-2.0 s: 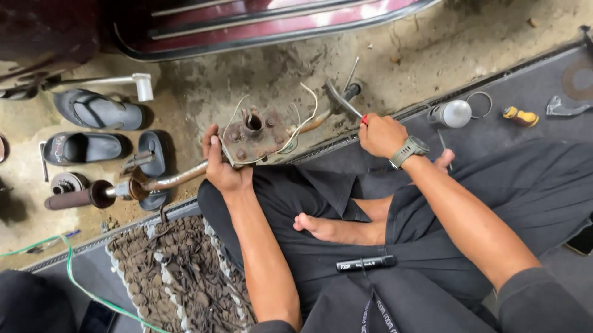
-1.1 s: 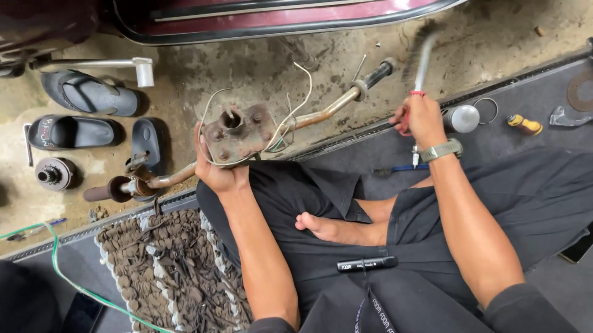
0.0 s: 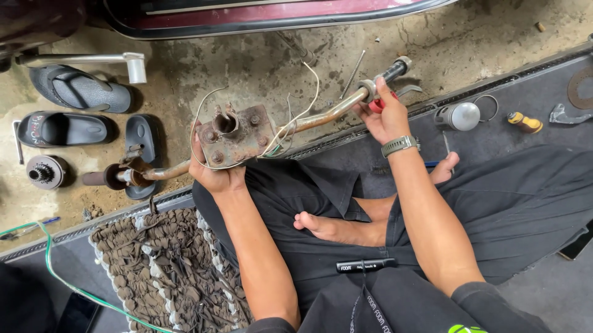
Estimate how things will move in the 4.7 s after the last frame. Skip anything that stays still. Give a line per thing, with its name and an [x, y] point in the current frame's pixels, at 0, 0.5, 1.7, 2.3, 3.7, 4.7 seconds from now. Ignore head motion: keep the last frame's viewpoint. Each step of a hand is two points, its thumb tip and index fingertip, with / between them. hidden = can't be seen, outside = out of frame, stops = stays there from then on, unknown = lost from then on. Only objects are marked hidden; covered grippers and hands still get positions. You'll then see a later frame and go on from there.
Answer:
rusty scooter handlebar with mounting plate: [236, 139] [239, 140] [236, 132] [235, 136] [243, 131] [266, 126]
wire brush with red handle: [396, 95] [397, 87] [396, 68] [383, 73] stops
black grip sleeve with metal collar: [386, 77] [386, 79] [375, 83] [377, 89] [389, 102] [377, 100]
left hand: [194, 139]/[198, 119] [195, 138]/[197, 118] [196, 135]/[197, 115] [197, 135]/[200, 115] [217, 133]/[219, 110] [226, 126]/[227, 112]
right hand: [382, 81]/[371, 86] [379, 79]/[374, 87] [380, 98]/[402, 79] [378, 109]/[382, 96] outside outside

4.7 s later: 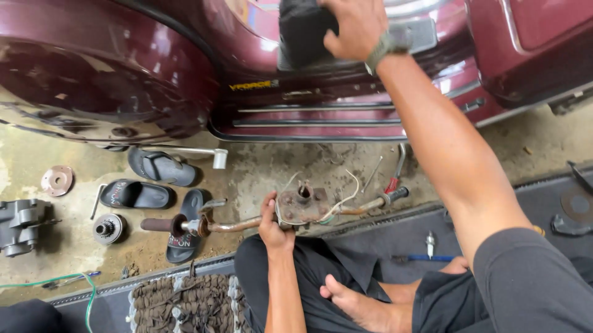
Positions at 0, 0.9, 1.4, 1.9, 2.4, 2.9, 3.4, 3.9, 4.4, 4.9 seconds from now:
rusty scooter handlebar with mounting plate: [302, 207] [301, 207] [304, 208] [304, 208] [307, 211] [305, 213] [297, 205] [313, 200] [353, 200] [346, 188]
T-shaped socket wrench: hidden [336, 22] [355, 45] [377, 72] [404, 106] [395, 200] [397, 203] [384, 200] [398, 180] [387, 176]
black grip sleeve with metal collar: [395, 195] [398, 186] [393, 188] [392, 183] [381, 188] [383, 193] [372, 198] hidden hidden hidden
left hand: [270, 203]/[273, 193] [270, 206]/[273, 196] [272, 206]/[275, 196] [270, 207]/[273, 197] [271, 208]/[274, 198] [268, 210]/[272, 199] [258, 205]/[262, 195] [267, 194]/[275, 185] [332, 213]/[320, 184] [332, 196]/[309, 171]
right hand: [331, 35]/[330, 16] [339, 45]/[334, 40] [327, 27]/[323, 20] unknown

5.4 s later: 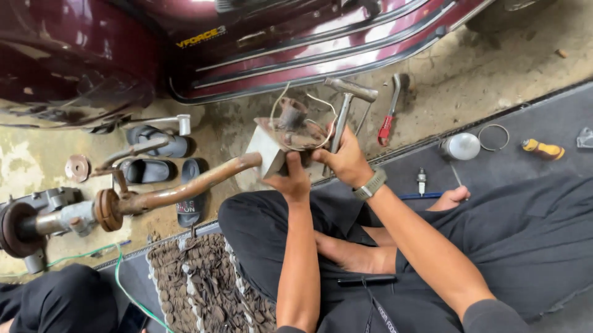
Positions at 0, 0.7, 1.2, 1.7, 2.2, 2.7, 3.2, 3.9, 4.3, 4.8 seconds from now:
rusty scooter handlebar with mounting plate: [289, 137] [250, 121] [250, 123] [256, 128] [249, 128] [244, 132] [230, 138] [218, 150] [213, 143] [233, 132]
T-shaped socket wrench: [344, 111] [355, 145] [358, 138] [355, 143] [345, 146] [358, 146] [364, 141] [366, 138] [381, 128] [371, 121]
black grip sleeve with metal collar: hidden [325, 144] [328, 140] [330, 144] [332, 142] [336, 138] [329, 138] [359, 130] [364, 121] [364, 121]
left hand: [292, 152]/[272, 137] [252, 145]/[233, 134] [267, 139]/[248, 140] [271, 149]/[261, 146] [270, 144]/[253, 146] [280, 144]/[240, 151] [277, 149]/[220, 161] [254, 165]/[210, 174] [215, 166]/[194, 154] [223, 153]/[213, 128]
right hand: [316, 151]/[326, 131] [361, 161]/[363, 148] [368, 157]/[370, 140] [363, 163]/[365, 145] [359, 162]/[358, 145] [359, 162]/[359, 140] [366, 155]/[366, 135] [370, 151]/[370, 129] [382, 143]/[384, 134] [372, 135]/[373, 130]

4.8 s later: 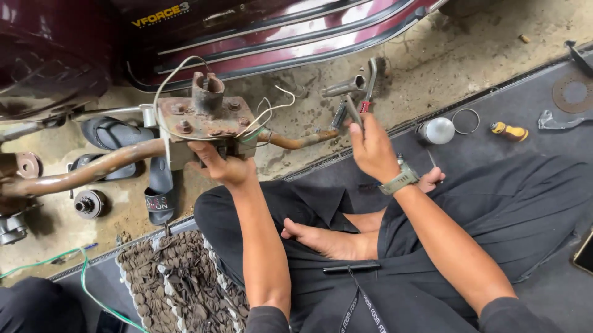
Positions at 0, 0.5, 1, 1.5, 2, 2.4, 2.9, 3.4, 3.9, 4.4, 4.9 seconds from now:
rusty scooter handlebar with mounting plate: [206, 122] [237, 125] [244, 135] [246, 137] [239, 145] [242, 143] [244, 142] [245, 143] [247, 143] [239, 146] [236, 144]
T-shaped socket wrench: [352, 108] [307, 113] [322, 110] [328, 119] [452, 64] [459, 76] [454, 83] [397, 85] [262, 31] [272, 33] [272, 33]
left hand: [196, 146]/[184, 119] [227, 146]/[216, 120] [217, 167]/[215, 131] [233, 168]/[220, 139] [221, 172]/[215, 142] [227, 168]/[218, 141] [225, 166]/[222, 139] [229, 168]/[223, 142] [227, 166]/[222, 143] [223, 169]/[217, 144] [221, 169]/[216, 142]
right hand: [353, 123]/[354, 118] [286, 145]/[300, 123] [297, 143]/[311, 132] [326, 145]/[335, 125] [456, 81]/[472, 75] [468, 86]/[481, 74] [465, 91]/[474, 79] [418, 100]/[416, 85] [285, 40]/[281, 26] [311, 49]/[305, 38] [359, 150]/[358, 138]

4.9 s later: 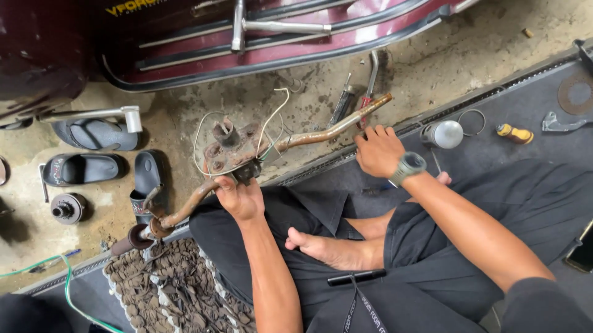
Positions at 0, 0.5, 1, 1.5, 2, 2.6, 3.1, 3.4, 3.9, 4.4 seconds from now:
rusty scooter handlebar with mounting plate: [233, 153] [231, 149] [223, 150] [226, 146] [240, 133] [234, 147] [237, 146] [257, 132] [255, 132] [242, 137]
wire brush with red handle: [370, 91] [372, 88] [384, 108] [383, 169] [360, 146] [356, 148] [333, 150] [345, 149] [352, 144] [329, 142]
left hand: [218, 181]/[211, 149] [216, 178]/[207, 149] [207, 178]/[215, 148] [213, 173]/[207, 149] [228, 158]/[214, 138] [227, 165]/[205, 150] [237, 164]/[209, 152] [263, 153]/[225, 140] [262, 157]/[228, 145] [249, 156]/[216, 147]
right hand: [360, 151]/[359, 139] [353, 115]/[358, 107] [377, 115]/[381, 111] [383, 198]/[391, 178] [363, 172]/[364, 156] [362, 172]/[364, 158] [341, 171]/[340, 149] [349, 170]/[348, 149] [350, 172]/[350, 150] [331, 174]/[331, 150]

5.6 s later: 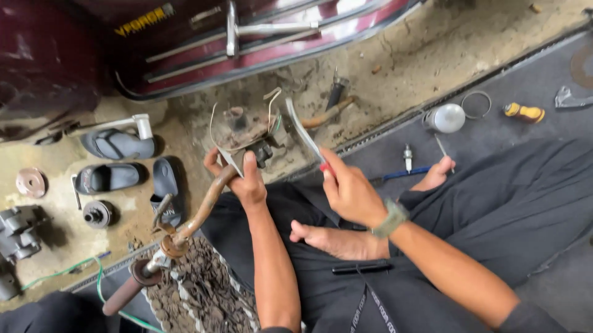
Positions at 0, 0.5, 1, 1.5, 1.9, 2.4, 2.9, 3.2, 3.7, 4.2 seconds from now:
wire brush with red handle: [310, 144] [311, 139] [316, 135] [332, 129] [312, 132] [316, 139] [331, 134] [333, 131] [334, 131] [311, 130]
right hand: [324, 166]/[319, 140] [326, 166]/[321, 139] [324, 166]/[323, 141] [330, 160]/[330, 137] [326, 162]/[326, 138] [320, 165]/[322, 141] [323, 162]/[326, 140] [325, 158]/[328, 136] [330, 157]/[332, 136] [324, 157]/[326, 137]

